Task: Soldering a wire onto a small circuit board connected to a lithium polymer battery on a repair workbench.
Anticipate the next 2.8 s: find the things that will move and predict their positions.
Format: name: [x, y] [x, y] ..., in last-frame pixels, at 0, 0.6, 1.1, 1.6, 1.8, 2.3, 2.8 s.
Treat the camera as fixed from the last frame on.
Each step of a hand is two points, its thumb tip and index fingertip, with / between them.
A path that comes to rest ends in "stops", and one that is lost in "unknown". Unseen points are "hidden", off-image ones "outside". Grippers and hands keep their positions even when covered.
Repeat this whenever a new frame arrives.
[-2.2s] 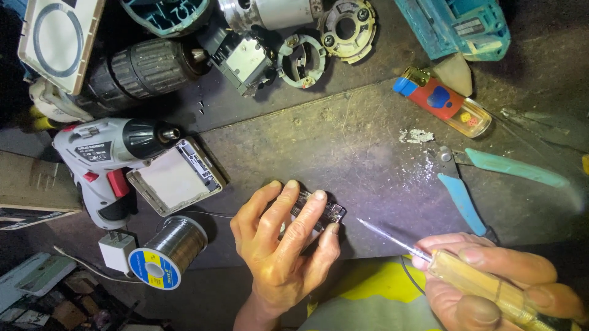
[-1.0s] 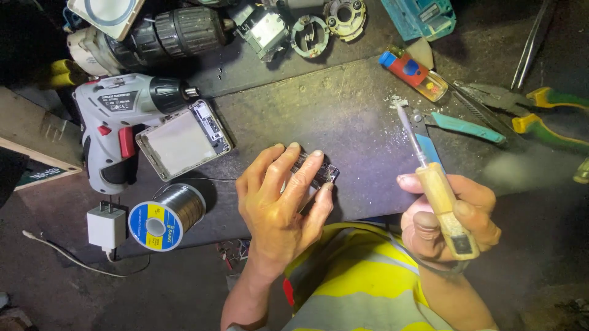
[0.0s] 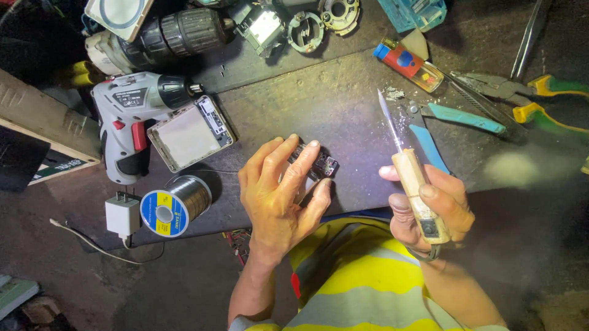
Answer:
wooden-handled soldering iron: [411, 177] [410, 168] [406, 166] [426, 179] [423, 179] [440, 188] [434, 183]
small cylindrical magnifier loupe: hidden hidden hidden hidden [321, 215] [326, 179] [325, 177]
left hand: [325, 177]/[316, 148] [111, 245]/[89, 225] outside [124, 275]/[85, 271] [327, 221]/[303, 211] [333, 185]/[320, 178] [334, 181]/[321, 175]
right hand: [422, 189]/[395, 174] [399, 190]/[411, 178] [394, 188]/[406, 180] [431, 215]/[439, 185] [413, 203]/[434, 186] [411, 201]/[411, 186] [413, 214]/[403, 188]

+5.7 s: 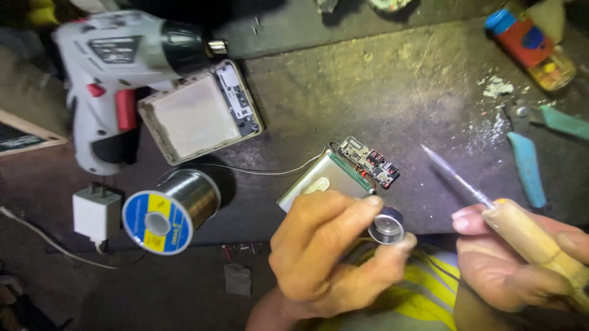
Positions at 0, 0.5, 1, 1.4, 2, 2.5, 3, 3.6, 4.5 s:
wooden-handled soldering iron: [520, 230] [537, 215] [532, 220] [530, 229] [535, 236] [529, 229] [523, 227] [516, 224] [514, 223]
small cylindrical magnifier loupe: [387, 226] [373, 58] stops
strand of solder wire: [271, 173] [281, 160] [291, 147] [239, 199] [273, 186] [283, 169] stops
left hand: [409, 240]/[375, 206] [344, 119]/[330, 71] [267, 171]/[272, 169] [319, 231]/[324, 218] [389, 215]/[388, 209] [377, 192]/[380, 196] stops
right hand: [464, 214]/[551, 290] [581, 237]/[505, 215] [579, 258]/[567, 207] outside/[527, 216] outside/[564, 220] [585, 228]/[545, 226] [582, 232]/[552, 217] [563, 227]/[553, 208] [557, 233]/[555, 212]

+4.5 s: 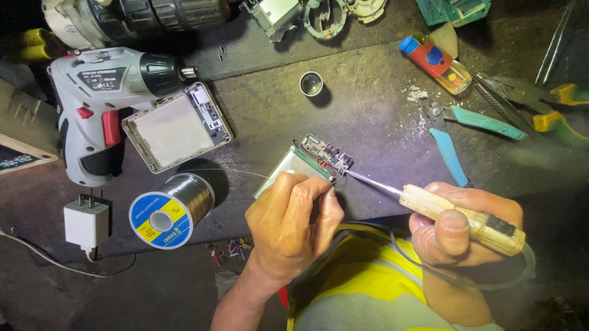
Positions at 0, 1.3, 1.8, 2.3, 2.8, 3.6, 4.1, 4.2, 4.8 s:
strand of solder wire: [250, 173] [251, 172] [251, 172] [252, 173] [253, 173] [254, 164] [254, 164] [254, 164] [256, 159]
left hand: [324, 189]/[327, 188] [324, 187]/[326, 186] [326, 186]/[327, 187] [325, 187]/[328, 186] [325, 185]/[328, 185] [290, 195]/[281, 182] [338, 200]/[347, 182] [335, 196]/[345, 179] [256, 177]/[264, 160]
right hand: [458, 209]/[465, 194] [463, 211]/[467, 194] [462, 206]/[465, 192] [457, 205]/[457, 191] [457, 207]/[461, 192] [480, 211]/[458, 196] [469, 215]/[462, 197] [465, 216]/[463, 195] [463, 223]/[470, 200]

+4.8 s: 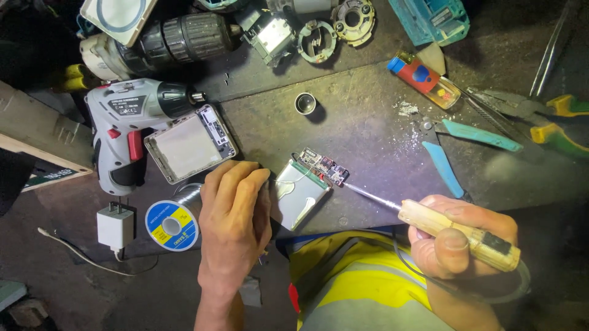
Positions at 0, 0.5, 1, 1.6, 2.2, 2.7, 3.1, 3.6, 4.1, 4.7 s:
left hand: [257, 187]/[264, 173] [234, 200]/[225, 193] [136, 208]/[147, 208] [283, 259]/[280, 249] [331, 203]/[342, 191] stops
right hand: [454, 234]/[465, 211] [448, 229]/[436, 220] [470, 238]/[454, 207] [470, 244]/[466, 215] [451, 237]/[466, 218] [445, 236]/[459, 217] [442, 236]/[456, 217] [439, 234]/[453, 219] stops

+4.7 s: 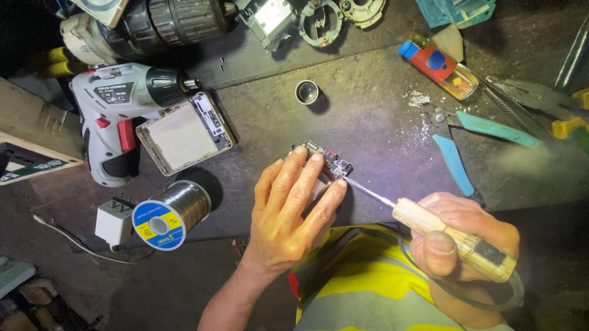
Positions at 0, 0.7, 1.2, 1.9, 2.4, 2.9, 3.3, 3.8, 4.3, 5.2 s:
wooden-handled soldering iron: [427, 223] [426, 225] [429, 226] [428, 224] [428, 224] [428, 224] [429, 224] [439, 227] [437, 226] [438, 220]
right hand: [441, 237]/[459, 220] [436, 235]/[459, 225] [446, 238]/[464, 224] [443, 236]/[462, 222] [440, 234]/[459, 220] [440, 234]/[458, 221] [440, 235]/[460, 221] [464, 242]/[478, 222] [459, 242]/[473, 224] [465, 246]/[474, 221]

